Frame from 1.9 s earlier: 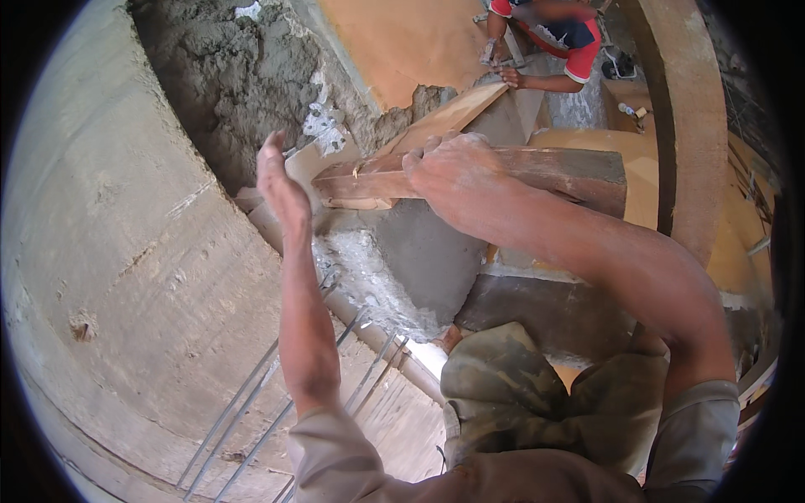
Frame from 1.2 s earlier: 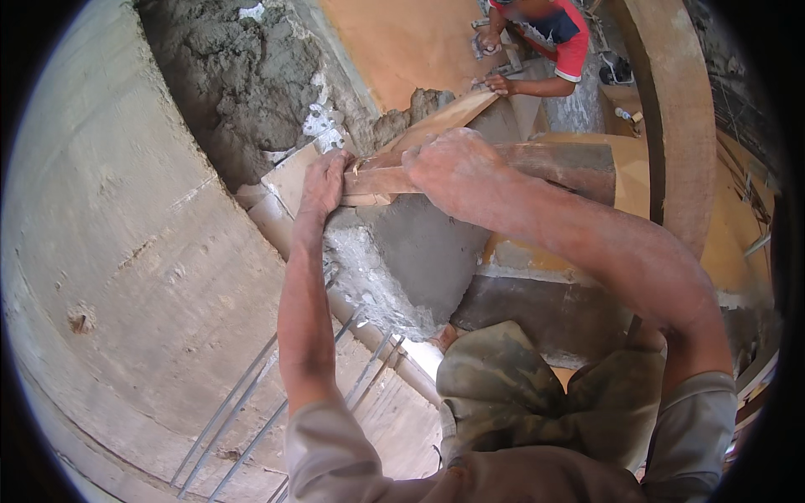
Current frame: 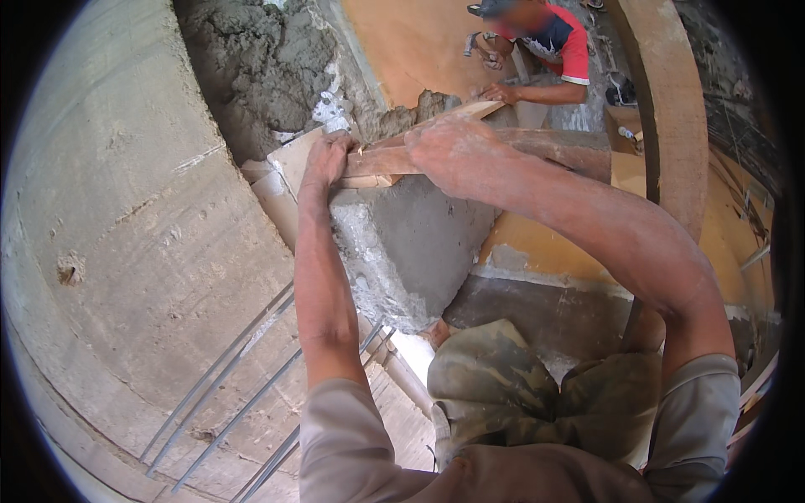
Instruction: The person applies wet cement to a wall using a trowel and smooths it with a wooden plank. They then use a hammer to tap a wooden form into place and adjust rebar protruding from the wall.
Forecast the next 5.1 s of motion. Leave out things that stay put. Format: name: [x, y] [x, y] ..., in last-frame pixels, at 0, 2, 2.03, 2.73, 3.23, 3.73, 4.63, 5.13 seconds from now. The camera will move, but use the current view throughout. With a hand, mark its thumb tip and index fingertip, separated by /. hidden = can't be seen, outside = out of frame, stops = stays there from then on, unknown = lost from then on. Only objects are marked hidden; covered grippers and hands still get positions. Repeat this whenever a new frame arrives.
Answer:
short brown wooden beam with brace: [468, 155] [450, 149] stops
left hand: [348, 140]/[354, 146] [422, 255]/[352, 246] stops
right hand: [442, 164]/[431, 151] [439, 155]/[428, 147] [439, 155]/[429, 148] [431, 161]/[423, 152] [420, 164]/[415, 155] [440, 161]/[425, 148] stops

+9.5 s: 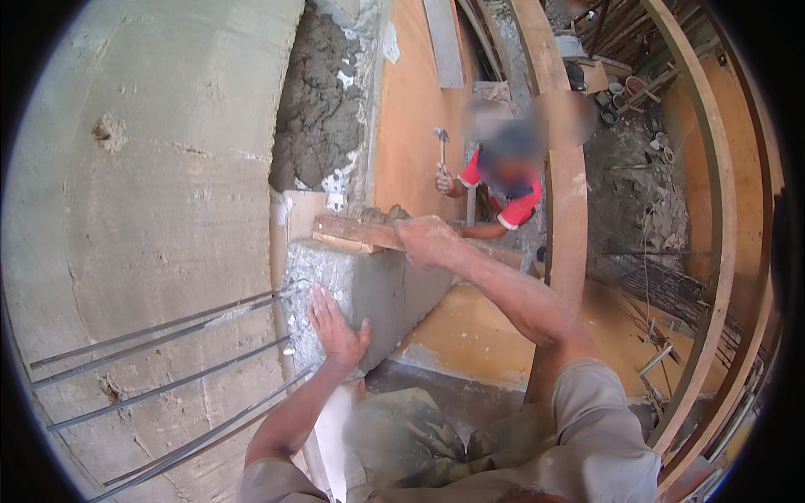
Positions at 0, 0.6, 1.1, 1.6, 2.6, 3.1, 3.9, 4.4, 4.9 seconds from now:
short brown wooden beam with brace: [420, 241] [418, 247] [418, 258] [418, 270] [418, 262] [420, 243] stops
left hand: [364, 325]/[323, 293] [363, 324]/[320, 291] [365, 326]/[321, 296] [366, 325]/[323, 298] [369, 330]/[325, 299] [370, 328]/[332, 295] [375, 329]/[339, 299] [382, 330]/[345, 298] [382, 332]/[345, 300]
right hand: [414, 248]/[410, 237] [412, 252]/[406, 239] [410, 254]/[407, 242] [411, 257]/[411, 247] [409, 260]/[413, 244] [449, 134]/[459, 102] [553, 206]/[599, 185] [550, 205]/[595, 189] [551, 205]/[596, 191]

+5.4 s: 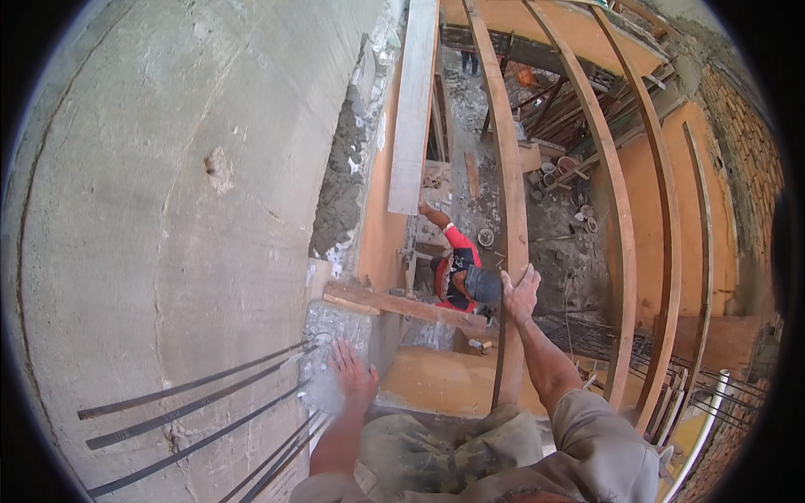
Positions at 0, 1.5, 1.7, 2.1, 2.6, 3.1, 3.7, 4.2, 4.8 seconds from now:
long white board: [413, 101] [393, 184] [396, 184] [386, 183] [385, 173] [390, 127] [390, 142] [384, 143] [386, 197]
right hand: [505, 275]/[534, 265] [400, 207]/[414, 212] [406, 208]/[413, 216] [397, 199]/[393, 204] [390, 201]/[389, 206] [392, 214]/[395, 217] [400, 225]/[406, 230] [392, 243]/[400, 246] [399, 243]/[405, 248]

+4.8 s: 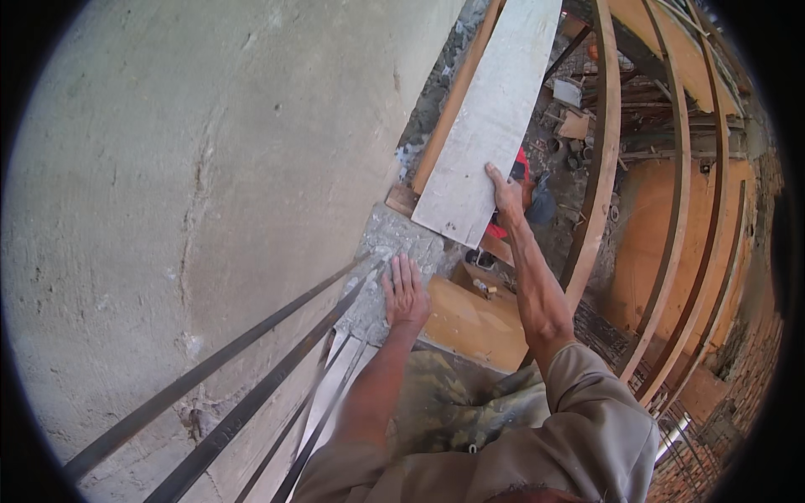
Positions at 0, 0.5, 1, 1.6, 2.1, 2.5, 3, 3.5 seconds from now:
long white board: [494, 113] [454, 111] [557, 79] [686, 177] stops
left hand: [425, 293]/[409, 261] [425, 292]/[408, 261] [419, 295]/[401, 261] [414, 297]/[395, 262] [414, 285]/[388, 251] [440, 210]/[409, 169] [441, 212]/[408, 175] [438, 207]/[407, 178]
right hand: [489, 165]/[487, 173] [458, 151]/[466, 165] [460, 153]/[474, 169] [488, 189]/[511, 178] [558, 279]/[575, 276] [556, 279]/[571, 278] [560, 285]/[577, 282] [563, 286]/[575, 288]

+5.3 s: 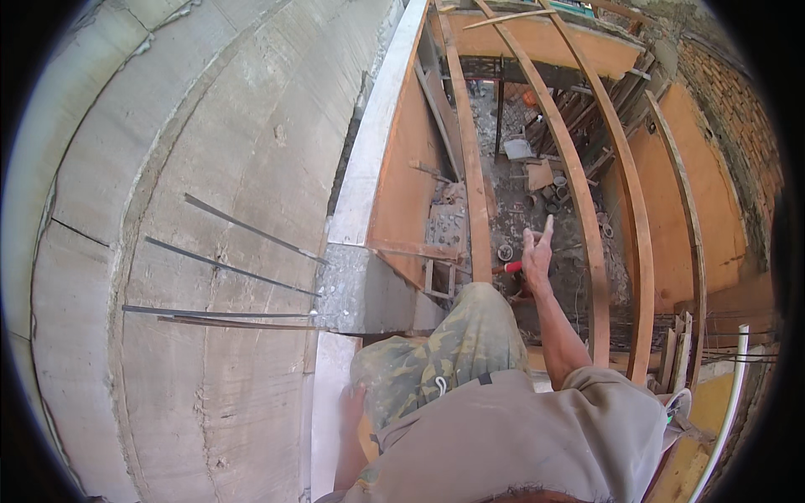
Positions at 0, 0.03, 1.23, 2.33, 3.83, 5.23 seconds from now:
left hand: [364, 388]/[352, 386] [359, 393]/[345, 391] [369, 393]/[362, 390] [371, 417]/[341, 418] [326, 397]/[311, 363] [251, 300]/[250, 305]
right hand: [531, 230]/[556, 218] [543, 213]/[571, 204] [482, 315]/[493, 291] [487, 306]/[498, 283] [592, 409]/[605, 403] [671, 390]/[684, 397]

